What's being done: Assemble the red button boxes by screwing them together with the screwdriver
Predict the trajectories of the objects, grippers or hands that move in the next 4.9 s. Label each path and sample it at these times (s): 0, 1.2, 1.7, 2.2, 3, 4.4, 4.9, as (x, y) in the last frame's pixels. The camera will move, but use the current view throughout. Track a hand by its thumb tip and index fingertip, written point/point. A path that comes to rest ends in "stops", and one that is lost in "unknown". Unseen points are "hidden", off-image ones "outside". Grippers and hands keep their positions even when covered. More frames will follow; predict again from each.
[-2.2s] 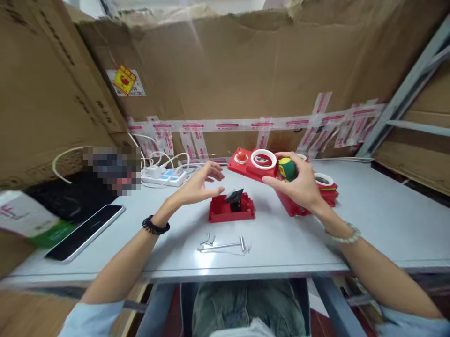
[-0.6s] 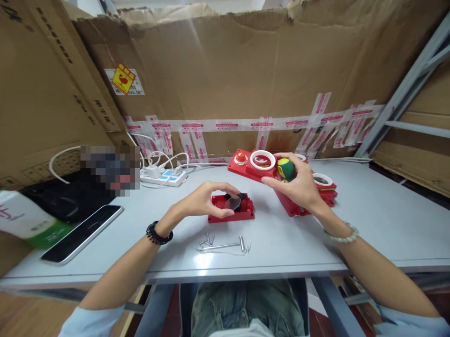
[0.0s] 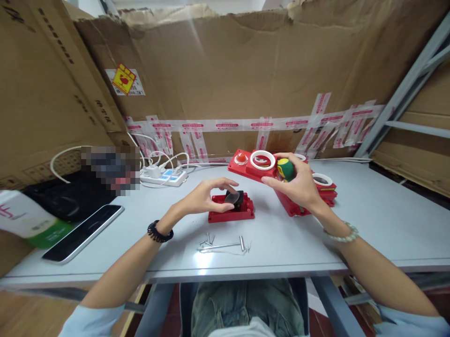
green and yellow screwdriver: (285, 168) (285, 170) (285, 170) (285, 170) (284, 170) (249, 191) (249, 197)
red box lid with white ring: (254, 165) (255, 166) (254, 165) (254, 166) (253, 167) (232, 190) (231, 194)
left hand: (232, 206)/(239, 186) (231, 198)/(235, 185) (238, 196)/(236, 185) (241, 202)/(240, 191) (239, 202)/(240, 190) (237, 208)/(239, 181) (237, 211)/(238, 186)
right hand: (262, 179)/(271, 159) (262, 179)/(272, 159) (262, 179)/(271, 159) (262, 179)/(271, 159) (261, 180)/(271, 159) (241, 206)/(234, 188) (246, 210)/(240, 198)

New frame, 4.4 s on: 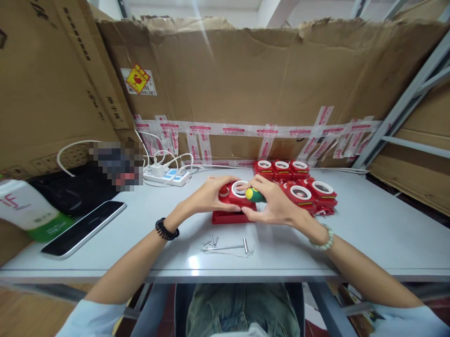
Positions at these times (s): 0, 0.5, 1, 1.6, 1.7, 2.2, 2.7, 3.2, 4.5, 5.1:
green and yellow screwdriver: (254, 195) (253, 200) (253, 201) (255, 200) (260, 195) (259, 197) (259, 197) (258, 198) (237, 208) (250, 202)
red box lid with white ring: (236, 193) (235, 196) (236, 198) stops
red box base: (233, 217) (233, 217) (233, 217) (233, 217) (233, 217) (233, 217) (233, 217) (233, 217) (220, 220) (234, 219)
left hand: (241, 210)/(243, 184) (241, 213)/(241, 189) (240, 216)/(237, 194) (242, 215)/(235, 199) (242, 215)/(235, 199) (242, 217)/(236, 197) (242, 217)/(237, 198) (242, 220)/(239, 200) (230, 211)/(235, 202) (237, 218)/(235, 201)
right hand: (245, 209)/(239, 191) (249, 213)/(243, 201) (252, 213)/(242, 200) (251, 208)/(245, 201) (253, 203)/(250, 197) (252, 213)/(248, 190) (249, 213)/(244, 191) (249, 215)/(243, 193) (226, 207)/(231, 209) (239, 198)/(248, 198)

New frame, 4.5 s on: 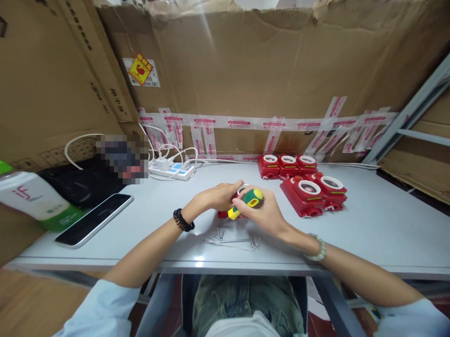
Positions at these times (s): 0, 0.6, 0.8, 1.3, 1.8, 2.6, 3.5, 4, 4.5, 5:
green and yellow screwdriver: (244, 203) (258, 197) (282, 184) (290, 170) (287, 172) (285, 172) (285, 173) (277, 177) stops
red box base: (226, 214) (240, 214) (240, 212) (242, 212) (242, 212) (242, 213) (240, 213) (234, 214) stops
small silver screw: hidden (226, 221) (246, 207) (260, 188) (255, 187) (255, 186) (254, 186) (246, 188) stops
left hand: (236, 206)/(241, 196) (243, 213)/(241, 195) (246, 215)/(241, 195) (247, 215)/(242, 194) (247, 216)/(241, 196) (247, 216)/(241, 196) (243, 216)/(239, 196) (237, 217)/(234, 197) stops
right hand: (233, 201)/(238, 204) (247, 193)/(256, 193) (279, 169)/(283, 177) (286, 158)/(289, 165) (286, 159)/(288, 166) (288, 161)/(288, 168) (286, 162)/(288, 168) (278, 165)/(280, 173) stops

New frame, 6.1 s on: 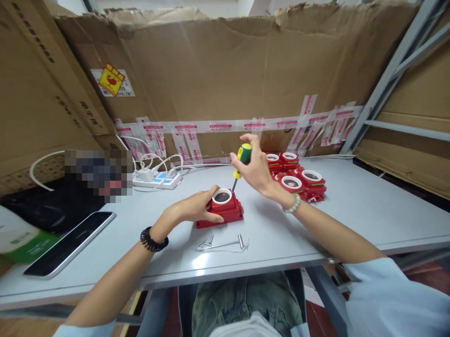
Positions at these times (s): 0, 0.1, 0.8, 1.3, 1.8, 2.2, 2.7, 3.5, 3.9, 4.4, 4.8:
green and yellow screwdriver: (241, 163) (234, 161) (226, 160) (228, 160) (228, 161) (227, 161) (227, 161) (230, 162) (230, 162) stops
right hand: (233, 154)/(240, 140) (224, 152)/(229, 138) (222, 154)/(218, 142) (224, 156)/(217, 145) (220, 157)/(216, 146) (224, 163)/(216, 149) (223, 162)/(217, 147) (223, 156)/(219, 150) (221, 157)/(219, 147) (222, 153)/(225, 149) (224, 154)/(228, 150)

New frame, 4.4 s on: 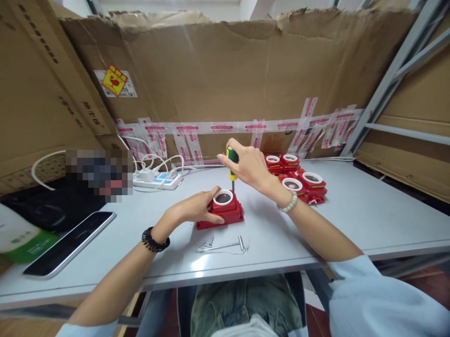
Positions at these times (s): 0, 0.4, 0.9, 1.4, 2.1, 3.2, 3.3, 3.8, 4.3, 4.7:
green and yellow screwdriver: (232, 164) (235, 164) (231, 163) (230, 163) (235, 200) (226, 209) (231, 204) (273, 172) (274, 173) (284, 179)
small silver screw: hidden hidden hidden hidden hidden hidden (198, 235) (239, 198) (244, 201) (249, 191)
left hand: (224, 221)/(220, 201) (225, 221)/(220, 200) (225, 221)/(220, 201) (225, 220)/(220, 201) (233, 215)/(230, 193) (229, 212)/(228, 196) (231, 212)/(228, 195) (236, 215)/(231, 194) stops
right hand: (223, 154)/(226, 150) (225, 155)/(229, 151) (223, 158)/(227, 150) (224, 163)/(228, 149) (227, 195)/(237, 184) (217, 212)/(226, 197) (224, 205)/(234, 191) (268, 162)/(282, 158) (269, 164)/(281, 160) (281, 169)/(296, 168)

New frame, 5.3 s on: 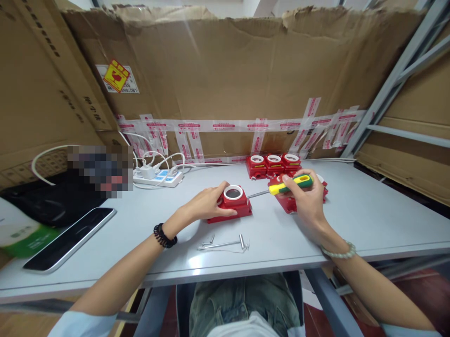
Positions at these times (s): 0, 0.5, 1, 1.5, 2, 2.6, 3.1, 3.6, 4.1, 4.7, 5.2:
green and yellow screwdriver: (284, 186) (282, 188) (282, 189) (278, 184) (256, 173) (253, 169) (250, 170) (250, 172) (249, 172) (252, 174) (253, 172)
right hand: (283, 176)/(296, 177) (282, 177)/(294, 178) (279, 179)/(294, 178) (273, 176)/(286, 174) (246, 167)/(254, 162) (249, 171)/(243, 149) (244, 171)/(241, 149) (245, 172)/(241, 153) (245, 175)/(240, 156) (248, 178)/(244, 159) (248, 177)/(243, 154)

